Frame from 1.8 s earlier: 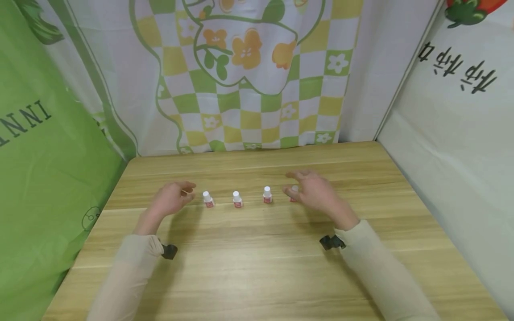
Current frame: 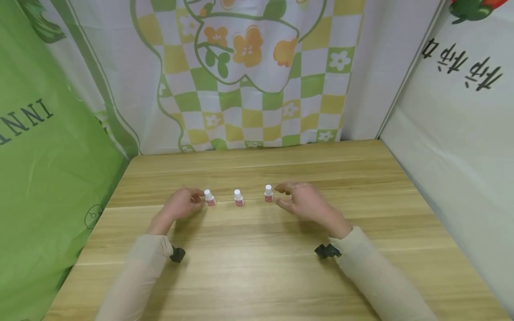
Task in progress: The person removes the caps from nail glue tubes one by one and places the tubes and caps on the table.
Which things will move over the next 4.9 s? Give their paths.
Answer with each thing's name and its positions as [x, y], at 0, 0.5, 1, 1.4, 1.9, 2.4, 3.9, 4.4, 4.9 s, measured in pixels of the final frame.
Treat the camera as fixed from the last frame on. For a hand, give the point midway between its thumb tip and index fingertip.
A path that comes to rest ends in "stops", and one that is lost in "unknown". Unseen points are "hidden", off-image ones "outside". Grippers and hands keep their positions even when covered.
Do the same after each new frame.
small nail glue bottle with pink label: [210, 200] [210, 200] [210, 200] [210, 200] [211, 200] [214, 202] [220, 205] [225, 206] [227, 208]
white nail glue cap: [207, 192] [207, 192] [207, 192] [207, 192] [209, 193] [211, 195] [219, 198] [222, 199] [226, 201]
left hand: [209, 199] [211, 201] [214, 203] [216, 203] [217, 204] [219, 205] [226, 209] [229, 210] [231, 211]
right hand: [279, 194] [271, 201] [264, 205] [262, 206] [257, 206] [254, 206] [245, 205] stops

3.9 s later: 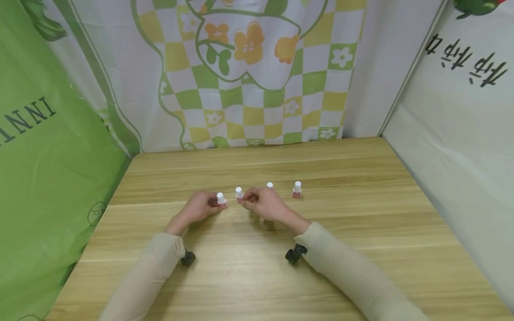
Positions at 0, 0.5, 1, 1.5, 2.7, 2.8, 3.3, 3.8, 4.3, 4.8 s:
right hand: [246, 202] [245, 202] [242, 201] [238, 199] [234, 200] stops

